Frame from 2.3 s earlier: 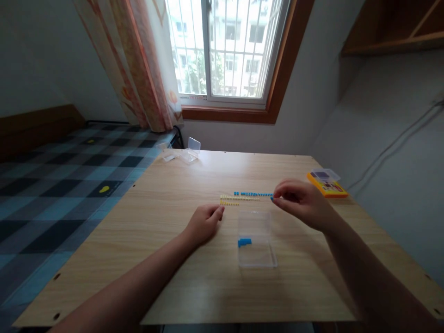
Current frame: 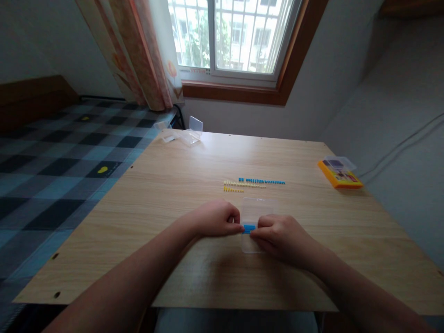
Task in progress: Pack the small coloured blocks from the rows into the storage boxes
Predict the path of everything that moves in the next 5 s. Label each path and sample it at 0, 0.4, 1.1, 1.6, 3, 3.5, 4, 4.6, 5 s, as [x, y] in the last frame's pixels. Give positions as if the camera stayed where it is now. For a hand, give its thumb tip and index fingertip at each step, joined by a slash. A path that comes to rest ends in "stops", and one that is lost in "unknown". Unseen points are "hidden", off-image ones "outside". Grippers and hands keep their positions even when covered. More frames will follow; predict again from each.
clear plastic storage box with hinged lid: [260, 227] [260, 227] [256, 227] [254, 228] [249, 229] stops
small blue block: [249, 232] [249, 232] [247, 232] [246, 232] hidden [236, 234] stops
left hand: [242, 230]/[236, 231] [241, 229]/[230, 231] [231, 258]/[235, 256] [232, 265]/[236, 261] [243, 268]/[236, 255] [239, 258]/[245, 207] [237, 261]/[245, 225] stops
right hand: [258, 237]/[256, 244] [258, 237]/[258, 244] [256, 240]/[256, 246] [254, 239]/[256, 246] [252, 252]/[259, 256] [250, 254]/[255, 258] [251, 255]/[257, 258] [254, 251]/[258, 254] [267, 177]/[265, 178]

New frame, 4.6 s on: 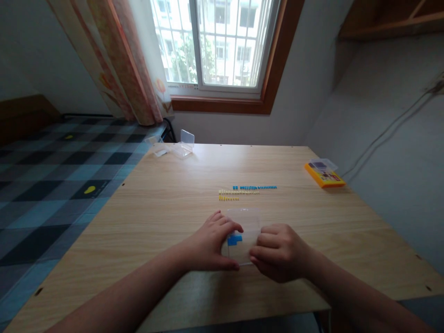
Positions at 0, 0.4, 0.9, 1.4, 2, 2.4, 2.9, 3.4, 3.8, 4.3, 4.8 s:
pair of small blue blocks: [243, 188] [243, 188] [243, 188] [246, 181] [248, 247] [244, 249] [241, 244] [245, 248] [242, 244] stops
right hand: [253, 258]/[258, 261] [260, 184]/[258, 185] [243, 186]/[242, 186] [246, 180]/[246, 182] [253, 247]/[249, 252] [249, 246]/[250, 252] [247, 247]/[249, 254] [254, 247]/[250, 252] stops

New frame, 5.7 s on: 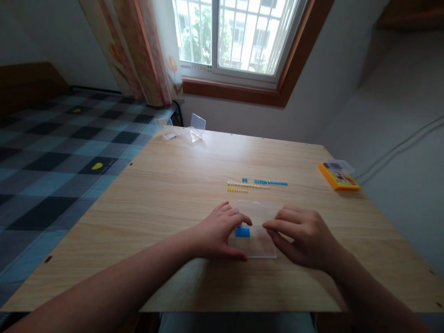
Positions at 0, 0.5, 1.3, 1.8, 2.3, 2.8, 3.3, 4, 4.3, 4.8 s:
small blue block: [246, 180] [246, 180] [244, 180] hidden hidden hidden hidden hidden [255, 247] [255, 247]
small blue block: [243, 180] [243, 180] [243, 180] [241, 179] [240, 179] hidden hidden hidden hidden [261, 238]
right hand: [270, 230]/[265, 233] [251, 177]/[250, 178] [245, 180]/[244, 179] [245, 179]/[244, 181] [244, 178]/[242, 179] [244, 176]/[240, 179] [244, 173]/[241, 177] [260, 245]/[265, 254] [261, 241]/[263, 248] [269, 240]/[268, 246]

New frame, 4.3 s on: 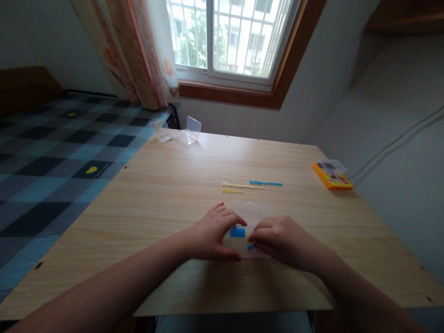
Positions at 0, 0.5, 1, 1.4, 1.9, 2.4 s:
small blue block: hidden [255, 239] [248, 231] stops

